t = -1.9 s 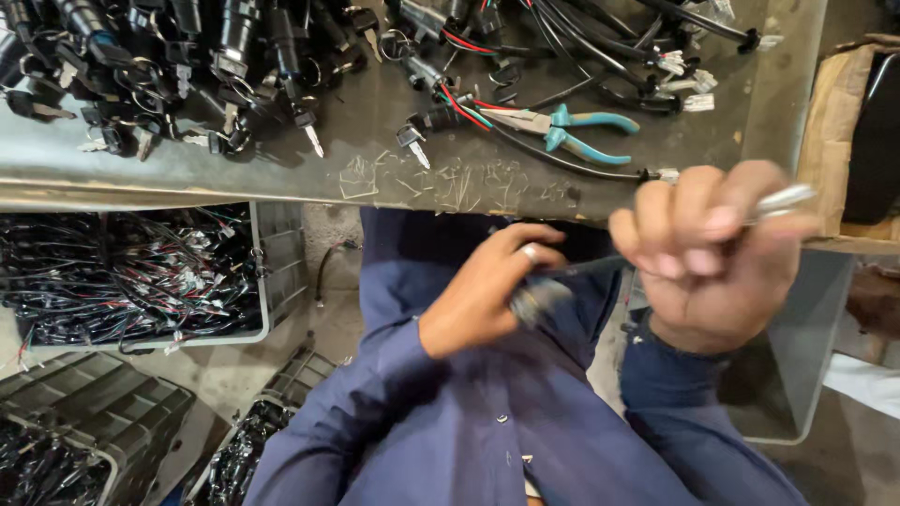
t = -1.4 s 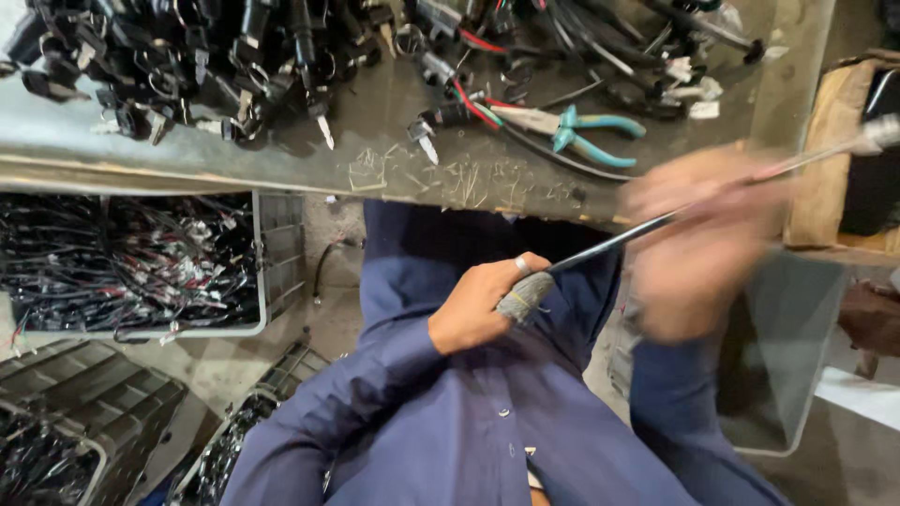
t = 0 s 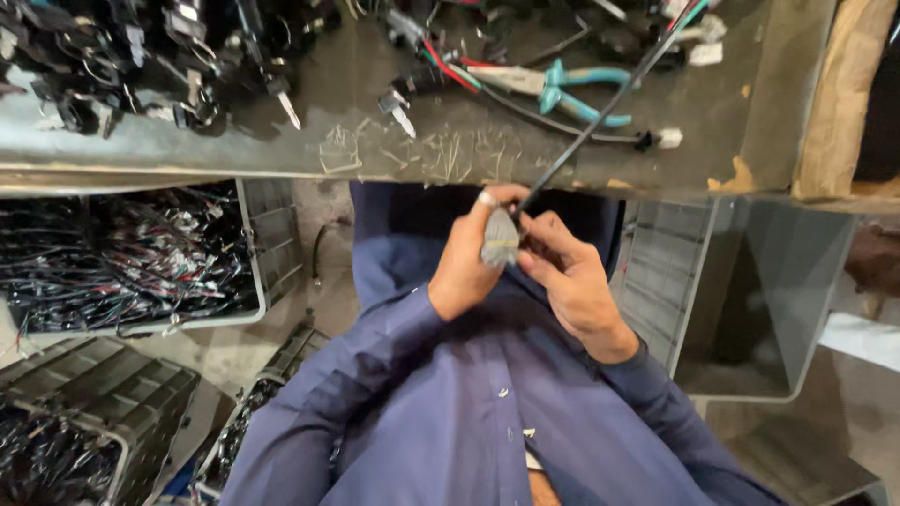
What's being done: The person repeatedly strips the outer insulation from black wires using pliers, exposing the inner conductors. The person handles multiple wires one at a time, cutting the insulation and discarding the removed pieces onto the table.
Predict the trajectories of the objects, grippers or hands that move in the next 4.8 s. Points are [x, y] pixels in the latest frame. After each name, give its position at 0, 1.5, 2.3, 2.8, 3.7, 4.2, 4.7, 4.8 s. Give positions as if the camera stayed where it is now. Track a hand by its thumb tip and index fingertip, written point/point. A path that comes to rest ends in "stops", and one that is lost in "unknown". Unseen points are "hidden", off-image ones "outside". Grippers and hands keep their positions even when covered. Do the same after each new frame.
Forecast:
teal-handled pliers: [548, 87] [565, 256] [533, 233] [526, 243] [539, 264] [556, 245] [584, 94] [612, 86]
black key switch with cable: [523, 207] [536, 258] [486, 210] [485, 207] [520, 254] [232, 82] hidden hidden
black key switch with cable: [432, 53] [432, 53] [432, 53] [432, 53] [432, 53] [432, 53] outside [510, 78]
left hand: [527, 241]/[523, 197] [529, 271]/[537, 227] [495, 239]/[490, 223] [472, 244]/[469, 208] [508, 295]/[539, 246] [311, 138]/[261, 68] [438, 39]/outside [481, 128]/[498, 120]
right hand: [523, 261]/[522, 225] [571, 264]/[562, 226] [562, 258]/[543, 215] [539, 262]/[539, 241] [527, 264]/[525, 242] [556, 244]/[556, 212] [584, 172]/[586, 131] [611, 157]/[608, 105]

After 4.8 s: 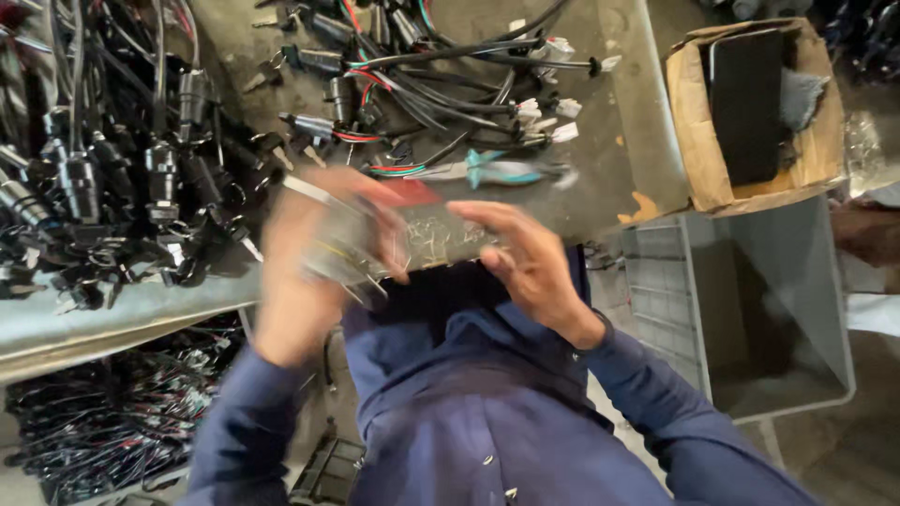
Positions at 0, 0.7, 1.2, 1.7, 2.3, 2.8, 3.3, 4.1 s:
black key switch with cable: [394, 194] [530, 305] [487, 302] [477, 308] [486, 310] [458, 274] [453, 292] [461, 293]
left hand: [379, 238]/[393, 227] [513, 343]/[517, 312] [473, 340]/[480, 323] [461, 336]/[463, 298] [469, 343]/[466, 297] [458, 308]/[444, 282] [452, 313]/[447, 286] [461, 317]/[445, 292]
right hand: [492, 229]/[478, 191] [656, 226]/[615, 246] [561, 242]/[525, 263] [495, 311]/[487, 299] [481, 314]/[490, 276] [488, 320]/[482, 290] [471, 346]/[457, 306] [469, 301]/[472, 259]

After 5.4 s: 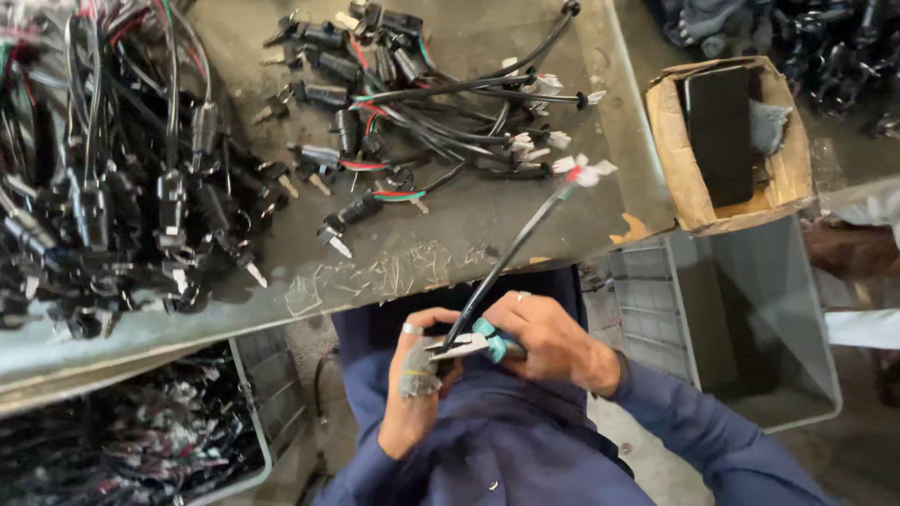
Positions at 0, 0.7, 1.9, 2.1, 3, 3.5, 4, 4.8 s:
teal-handled pliers: [484, 342] [477, 330] [456, 340] [468, 345] [462, 237] [465, 202] stops
black key switch with cable: [453, 335] [435, 320] [421, 312] [433, 325] hidden hidden hidden hidden
black key switch with cable: [346, 163] [346, 163] [346, 163] [346, 163] [346, 163] [336, 207] [423, 320] [492, 326]
left hand: [446, 338]/[453, 320] [443, 341]/[437, 324] [412, 356]/[405, 314] [437, 361]/[432, 321] [259, 213]/[240, 153] [331, 207]/[357, 212] [431, 364]/[420, 327] [481, 352]/[482, 324]
right hand: [495, 351]/[480, 321] [513, 337]/[489, 311] [471, 358]/[464, 330] [467, 355]/[463, 330] [478, 267]/[480, 222] [485, 247]/[470, 221] [501, 156]/[499, 160] [687, 151]/[640, 181]

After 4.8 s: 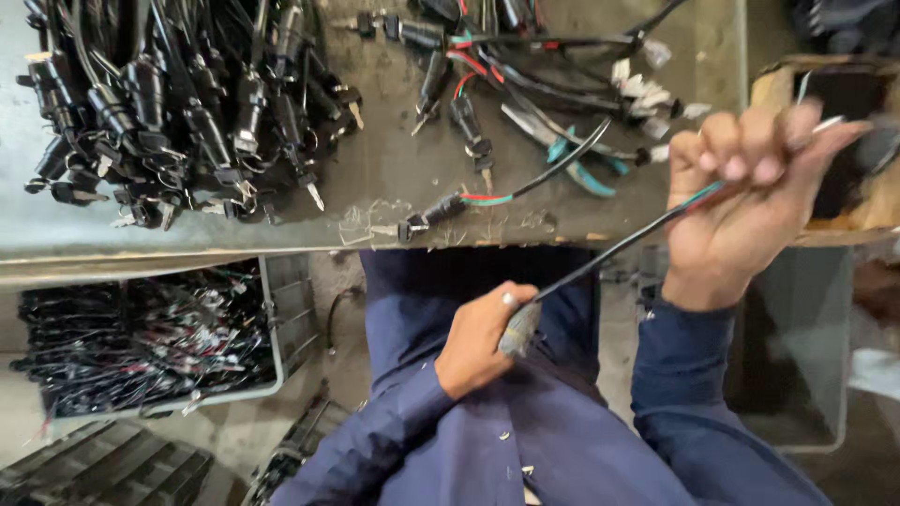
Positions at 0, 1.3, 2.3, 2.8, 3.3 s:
black key switch with cable: [544, 294] [511, 288] [418, 239] [420, 237] [445, 215]
left hand: [523, 319]/[531, 291] [494, 310]/[495, 273] [399, 247]/[423, 246] [416, 241]/[426, 238] [430, 226]/[448, 226]
right hand: [827, 140]/[759, 166] [511, 297]/[519, 277] [473, 271]/[471, 246] [463, 252]/[462, 218] [445, 276]/[445, 264]

